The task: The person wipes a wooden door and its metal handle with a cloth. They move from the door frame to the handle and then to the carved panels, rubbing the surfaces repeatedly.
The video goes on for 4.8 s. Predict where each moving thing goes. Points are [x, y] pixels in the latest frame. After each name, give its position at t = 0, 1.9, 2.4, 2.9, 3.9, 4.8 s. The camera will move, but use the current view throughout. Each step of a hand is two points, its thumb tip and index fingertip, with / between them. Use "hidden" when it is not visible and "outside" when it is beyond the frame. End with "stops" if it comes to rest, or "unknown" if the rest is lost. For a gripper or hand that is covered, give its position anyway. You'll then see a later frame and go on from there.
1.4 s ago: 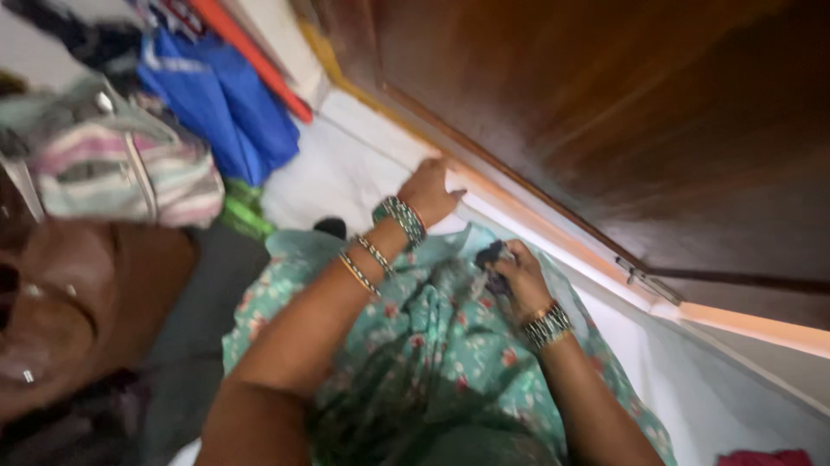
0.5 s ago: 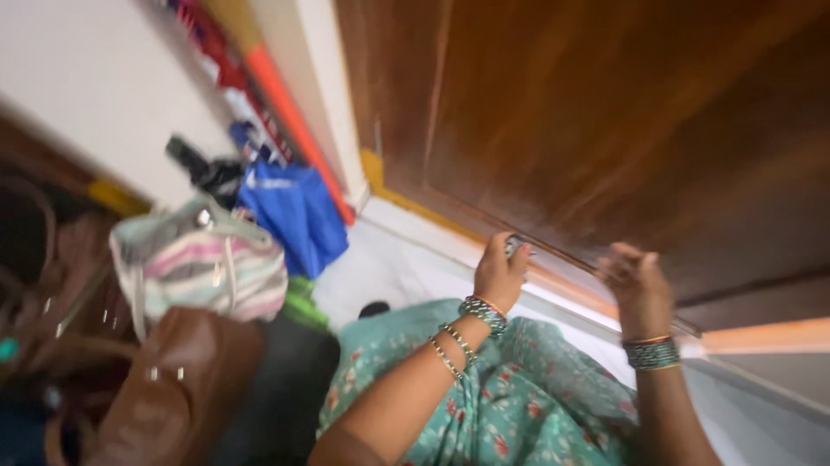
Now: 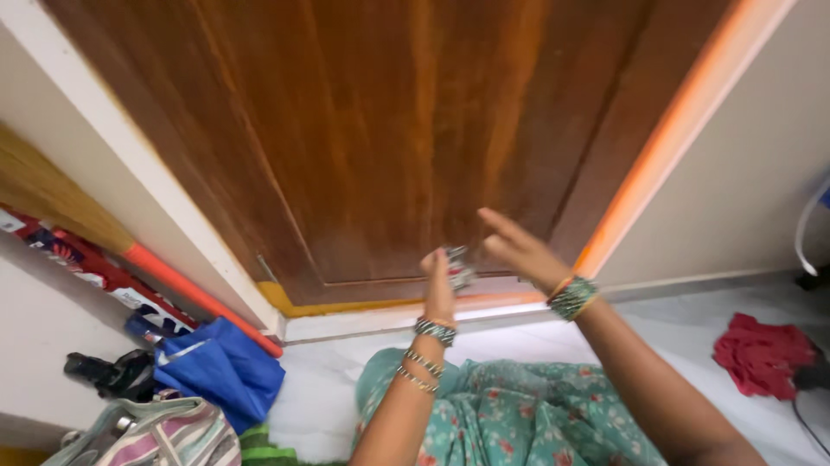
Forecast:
dark patterned cloth: [458, 268] [656, 212] [662, 302] [645, 343] [748, 202] [725, 203]
carved wooden door with metal handle: [389, 129] hidden hidden [663, 166] [630, 8] outside
right hand: [490, 243]/[484, 213] [663, 220]/[681, 177] [664, 300]/[661, 279] [642, 340]/[638, 331] [742, 211]/[750, 192] [725, 201]/[712, 191]

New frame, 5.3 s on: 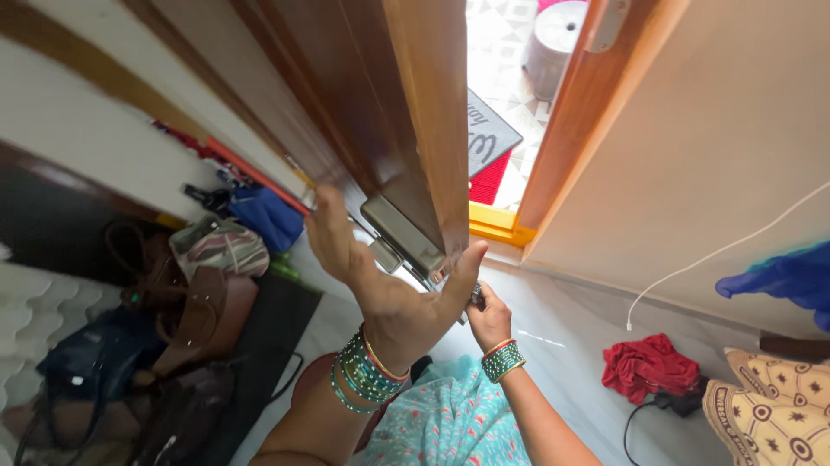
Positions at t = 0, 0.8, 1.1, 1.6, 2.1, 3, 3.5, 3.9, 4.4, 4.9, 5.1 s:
dark patterned cloth: [476, 298] [370, 382] [365, 398] [351, 384] [278, 435] outside outside outside [16, 327] [22, 325] outside
carved wooden door with metal handle: [357, 123] [118, 303] [93, 275] outside outside outside outside outside outside outside outside
left hand: [478, 250]/[353, 236] [266, 383]/[172, 355] [209, 423]/[109, 398] outside outside outside outside outside outside outside outside
right hand: [466, 298]/[470, 282] [372, 392]/[367, 379] [364, 402]/[365, 396] [333, 394]/[331, 385] [283, 417]/[260, 418] outside outside outside [37, 307]/[1, 318] [26, 312]/[10, 302] outside

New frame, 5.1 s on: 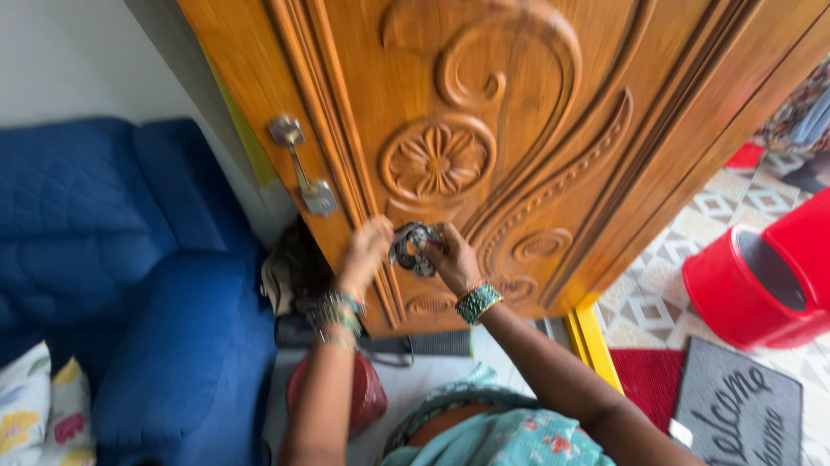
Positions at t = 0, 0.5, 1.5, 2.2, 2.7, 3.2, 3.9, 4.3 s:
dark patterned cloth: [414, 249] [371, 252] [386, 260] [350, 258] [369, 249] [409, 246] [462, 244] [440, 244]
left hand: [395, 232]/[393, 235] [348, 241]/[350, 242] [350, 247]/[352, 249] [324, 218]/[331, 213] [340, 205]/[348, 210] [381, 217]/[388, 210] [408, 229]/[404, 213] [431, 233]/[439, 232]
right hand: [421, 247]/[427, 234] [391, 257]/[393, 243] [410, 268]/[406, 269] [436, 341]/[421, 322] [408, 268]/[401, 225] [411, 263]/[415, 200] [463, 228]/[460, 221] [459, 219]/[469, 184]

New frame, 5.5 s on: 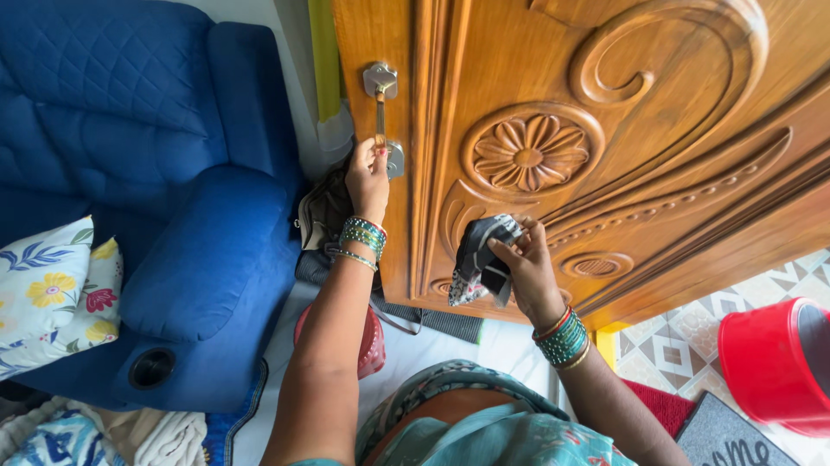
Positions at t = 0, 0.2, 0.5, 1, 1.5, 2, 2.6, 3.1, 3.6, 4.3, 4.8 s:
dark patterned cloth: [482, 258] [456, 234] [393, 138] [379, 142] [379, 136] [378, 131] [385, 150] [385, 164] [384, 166] [395, 124] [394, 99]
left hand: [384, 150]/[377, 140] [382, 146]/[382, 141] [380, 129]/[385, 131] [378, 139]/[387, 133] [379, 144]/[388, 141] [378, 146]/[386, 139] [373, 151]/[375, 143] [374, 149]/[368, 145] [370, 148]/[359, 137] [381, 121]/[393, 119] [379, 118]/[390, 113]
right hand: [495, 242]/[508, 222] [463, 214]/[475, 203] [403, 129]/[404, 102] [389, 154]/[373, 119] [381, 147]/[369, 114] [383, 114]/[383, 101] [380, 128]/[389, 114] [383, 156]/[394, 142] [379, 151]/[383, 133] [402, 116]/[397, 102] [399, 124]/[390, 86]

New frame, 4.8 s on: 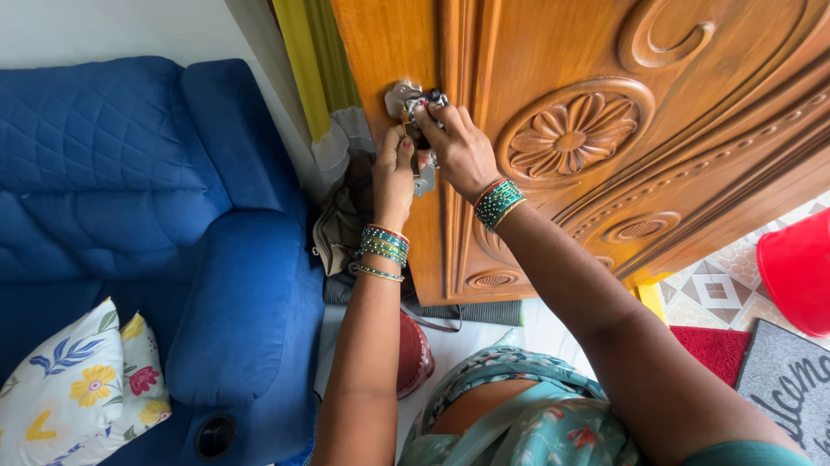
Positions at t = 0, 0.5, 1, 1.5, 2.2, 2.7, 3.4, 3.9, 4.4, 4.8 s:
dark patterned cloth: [424, 116] [423, 97] [413, 107] [418, 87] [432, 122] [424, 98] [437, 89] [423, 105] [418, 95] [419, 125]
left hand: [407, 138]/[417, 131] [401, 147]/[399, 122] [408, 141]/[422, 138] [408, 142]/[408, 124] [408, 141]/[420, 132] [408, 141]/[422, 139] [407, 143]/[414, 135] [408, 141]/[420, 138] [407, 145]/[415, 139] [406, 145]/[406, 142]
right hand: [433, 142]/[418, 104] [400, 140]/[381, 115] [430, 122]/[412, 79] [403, 128]/[381, 92] [431, 148]/[416, 118] [427, 136]/[410, 99] [400, 127]/[376, 102] [429, 128]/[418, 81] [405, 133]/[377, 104] [422, 147]/[414, 111]

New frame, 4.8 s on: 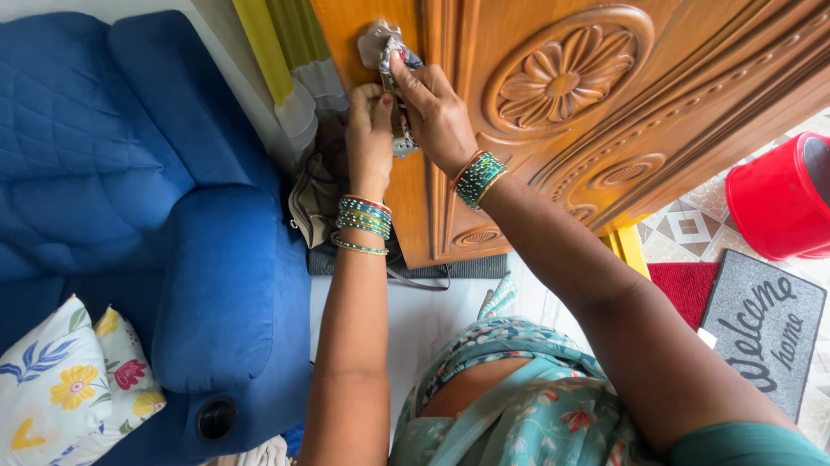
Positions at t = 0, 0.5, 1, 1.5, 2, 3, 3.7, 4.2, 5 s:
dark patterned cloth: [399, 73] [406, 87] [381, 74] [381, 88] [384, 121] [389, 113] [394, 115] [432, 158] [417, 161]
carved wooden door with metal handle: [571, 88] [578, 82] [570, 83] [561, 91] [555, 89] [558, 88] [553, 86] [556, 88] [546, 102]
left hand: [386, 97]/[385, 94] [385, 95]/[377, 88] [377, 103]/[391, 105] [348, 109]/[390, 111] [352, 110]/[385, 110] [354, 106]/[382, 107] [386, 91]/[379, 84] [389, 108]/[379, 107] [391, 110]/[380, 116]
right hand: [404, 98]/[393, 56] [412, 94]/[398, 60] [401, 111]/[380, 74] [396, 113]/[375, 87] [405, 145]/[376, 123] [406, 142]/[376, 117] [397, 115]/[402, 107] [435, 145]/[434, 138] [416, 147]/[415, 138]

